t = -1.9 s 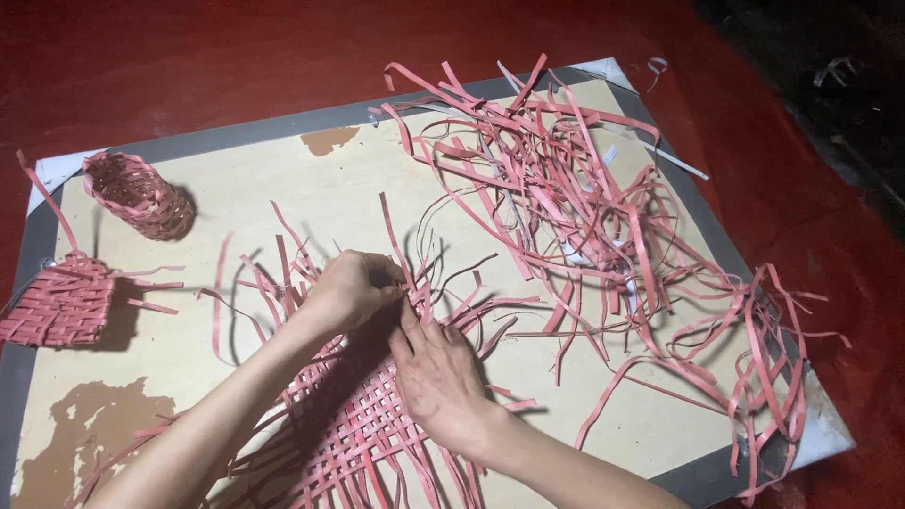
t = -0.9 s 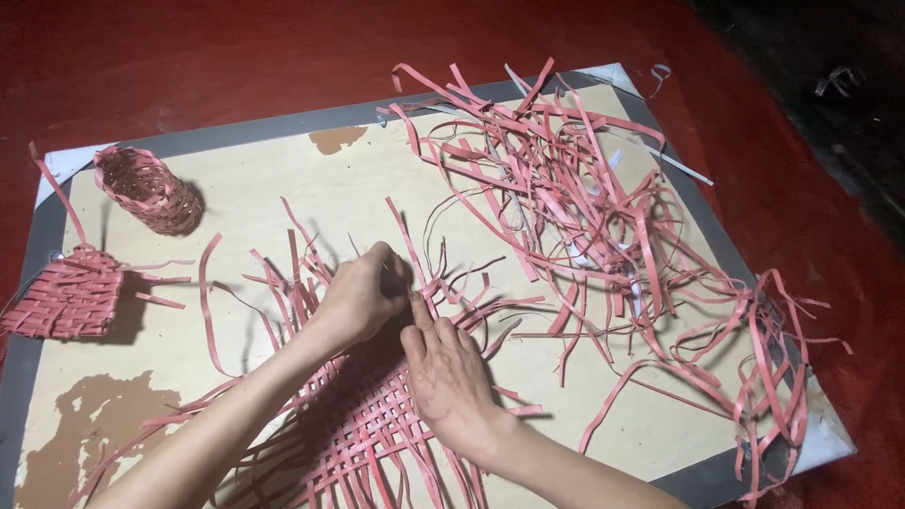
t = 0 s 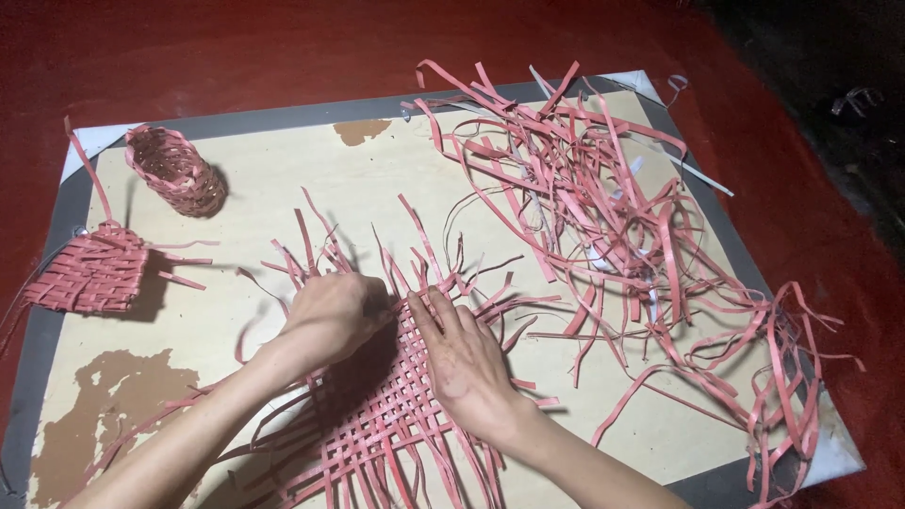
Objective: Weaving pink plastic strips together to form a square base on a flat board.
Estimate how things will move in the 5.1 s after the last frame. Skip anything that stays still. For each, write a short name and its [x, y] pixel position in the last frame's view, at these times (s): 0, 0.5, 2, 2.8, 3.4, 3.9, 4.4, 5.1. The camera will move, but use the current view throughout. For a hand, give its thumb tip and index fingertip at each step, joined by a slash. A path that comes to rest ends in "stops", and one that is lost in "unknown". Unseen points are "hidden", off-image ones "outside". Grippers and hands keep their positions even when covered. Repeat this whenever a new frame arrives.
long pink plastic strip: [243, 358] [252, 320] [251, 313] [242, 292] [249, 276] [243, 283] [232, 278] [313, 229]
left hand: [390, 315]/[381, 313] [389, 307]/[387, 305] [352, 298]/[352, 308] [365, 301]/[373, 304] [379, 275]/[396, 270] [371, 259]/[378, 276] [384, 251]/[399, 261] [401, 278]/[400, 289]
right hand: [451, 364]/[414, 292] [441, 357]/[426, 286] [452, 349]/[420, 287] [448, 343]/[423, 288] [453, 336]/[431, 275] [455, 345]/[422, 301] [443, 343]/[420, 295] [455, 345]/[444, 345]

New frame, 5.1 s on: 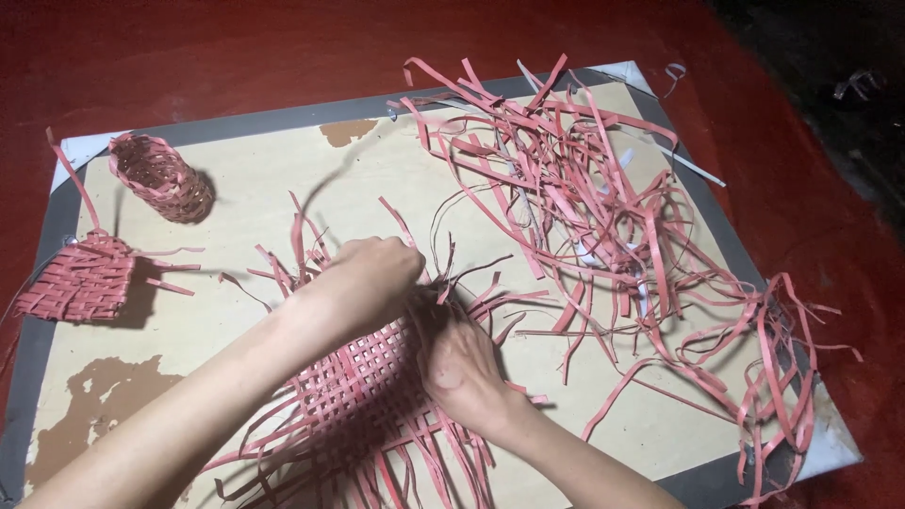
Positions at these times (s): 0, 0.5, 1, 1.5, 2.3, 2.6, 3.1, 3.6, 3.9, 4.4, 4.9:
long pink plastic strip: [298, 233] [299, 249] [237, 348] [261, 324] [220, 341] [217, 334] [218, 324] [213, 300] [231, 253] [287, 258] [288, 242]
left hand: [390, 280]/[389, 292] [390, 269]/[394, 279] [372, 366]/[377, 242] [337, 308]/[354, 248] [320, 355]/[320, 340] [306, 327]/[317, 332] [307, 338]/[313, 328] [328, 281]/[314, 309] [355, 285]/[326, 292] [351, 276]/[357, 272] [340, 280]/[334, 285]
right hand: [446, 347]/[434, 347] [425, 344]/[412, 304] [422, 347]/[406, 292] [443, 361]/[389, 294] [441, 358]/[385, 293] [454, 368]/[379, 302] [457, 368]/[382, 301] [453, 365]/[386, 304] [462, 371]/[394, 311] [445, 363]/[392, 311] [449, 367]/[391, 306]

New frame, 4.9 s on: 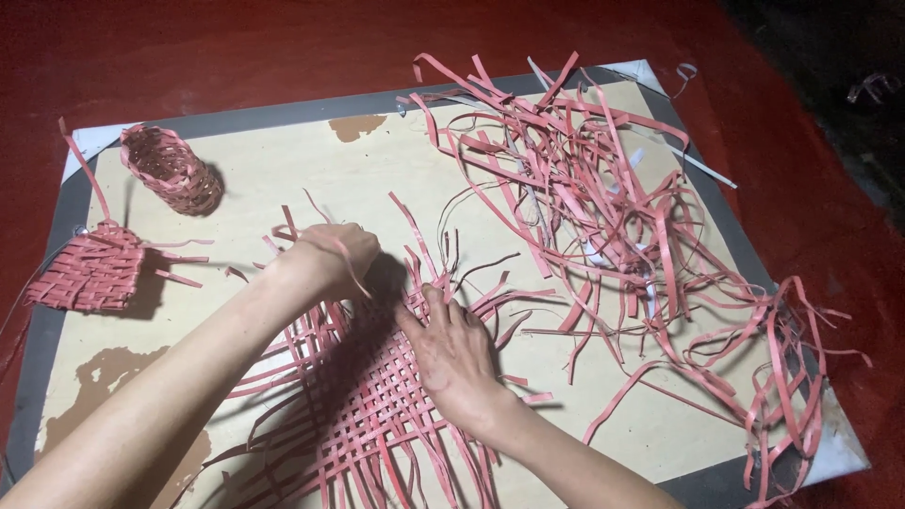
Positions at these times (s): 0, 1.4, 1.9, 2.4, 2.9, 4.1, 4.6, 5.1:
long pink plastic strip: [297, 238] [344, 319] [339, 298] [242, 280] [233, 328] [182, 344] [198, 353] [200, 350]
left hand: [347, 276]/[342, 282] [408, 301]/[383, 317] [401, 286]/[381, 298] [333, 305]/[333, 278] [325, 302]/[347, 304] [366, 314]/[362, 322] [377, 285]/[371, 300] [365, 287]/[362, 287]
right hand: [456, 366]/[398, 304] [418, 322]/[415, 326] [425, 331]/[402, 311] [461, 374]/[393, 298] [448, 365]/[390, 295] [445, 360]/[391, 296] [451, 374]/[396, 305] [455, 376]/[393, 297]

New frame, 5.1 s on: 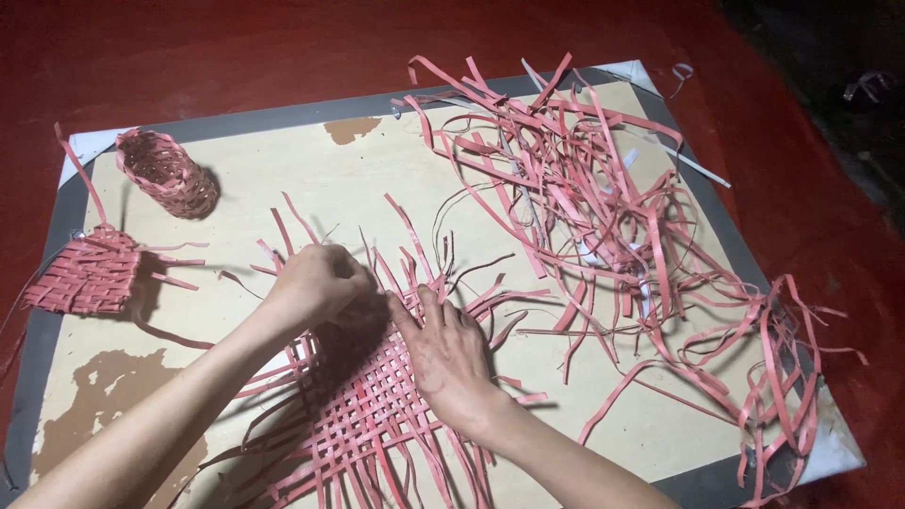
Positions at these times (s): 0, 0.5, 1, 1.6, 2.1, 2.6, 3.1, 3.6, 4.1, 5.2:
pink woven square base: [365, 387] [364, 389] [365, 390] [364, 392] [365, 390] [359, 392] [359, 389] [361, 388] [366, 408] [367, 386]
long pink plastic strip: [205, 345] [203, 346] [185, 358] [199, 355] [218, 341] [235, 339] [204, 301] [222, 278] [200, 389] [255, 261]
left hand: [366, 283]/[364, 284] [371, 279]/[366, 286] [365, 297]/[368, 303] [363, 308]/[348, 317] [369, 310]/[354, 299] [353, 315]/[343, 297] [282, 302]/[291, 312] [304, 294]/[303, 301] [356, 368]/[383, 346] [348, 269]/[345, 268]
right hand: [455, 371]/[393, 293] [450, 373]/[392, 292] [451, 378]/[393, 291] [448, 371]/[394, 291] [437, 345]/[395, 291] [398, 346]/[371, 316] [401, 339]/[372, 309] [403, 345]/[377, 325] [397, 338]/[389, 317] [403, 343]/[381, 310]

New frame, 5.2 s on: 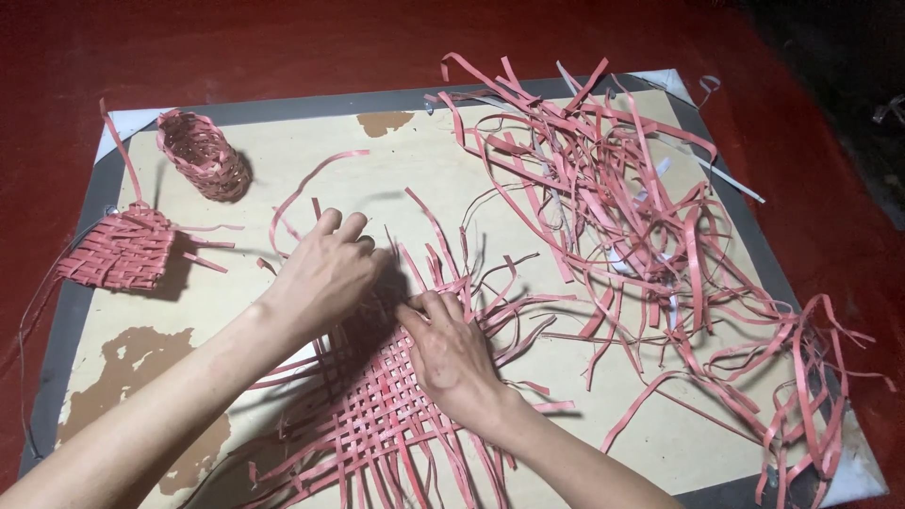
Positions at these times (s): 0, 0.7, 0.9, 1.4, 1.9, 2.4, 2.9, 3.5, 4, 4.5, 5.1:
long pink plastic strip: [279, 252] [272, 252] [281, 254] [279, 251] [267, 256] [371, 289] [365, 289] [215, 284] [268, 265] [255, 279] [259, 286]
left hand: [370, 265]/[366, 264] [365, 259]/[363, 265] [369, 270]/[370, 277] [376, 286]/[363, 297] [371, 301]/[362, 300] [371, 299]/[368, 306] [366, 292]/[374, 299] [339, 304]/[356, 303] [337, 304]/[341, 302] [359, 316]/[347, 313] [353, 311]/[352, 303]
right hand: [421, 344]/[401, 309] [421, 344]/[398, 304] [420, 340]/[409, 326] [423, 344]/[399, 298] [423, 348]/[405, 323] [423, 352]/[401, 312] [426, 349]/[400, 312] [426, 342]/[394, 303] [430, 342]/[398, 288] [428, 341]/[399, 309] [423, 345]/[394, 317]

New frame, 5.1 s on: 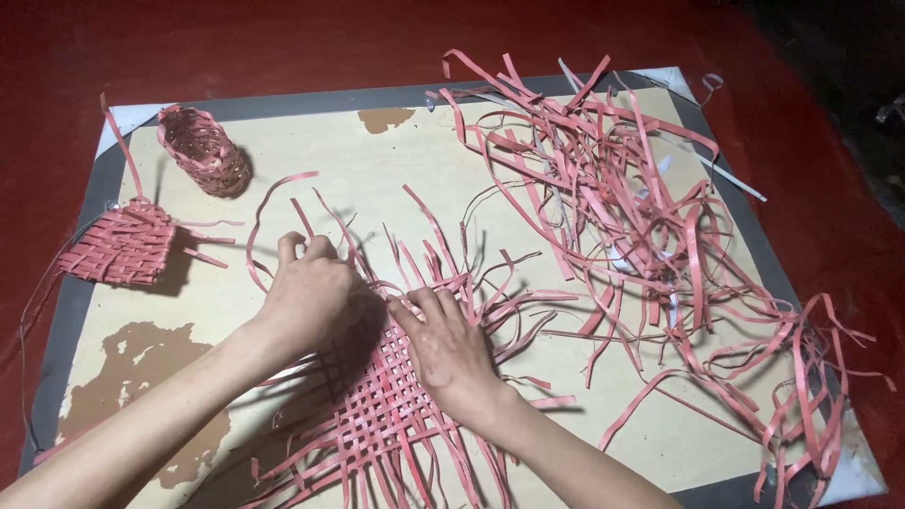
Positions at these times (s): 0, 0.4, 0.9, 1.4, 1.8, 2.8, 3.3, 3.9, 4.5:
long pink plastic strip: [260, 283] [257, 283] [272, 279] [282, 290] [278, 299] [272, 287] [258, 291] [244, 323] [236, 329]
left hand: [354, 308]/[353, 301] [340, 306]/[346, 301] [341, 324]/[346, 321] [361, 299]/[364, 303] [347, 287]/[348, 297] [348, 283]/[343, 296] [346, 285]/[349, 289] [347, 289]/[337, 292] [354, 286]/[350, 286]

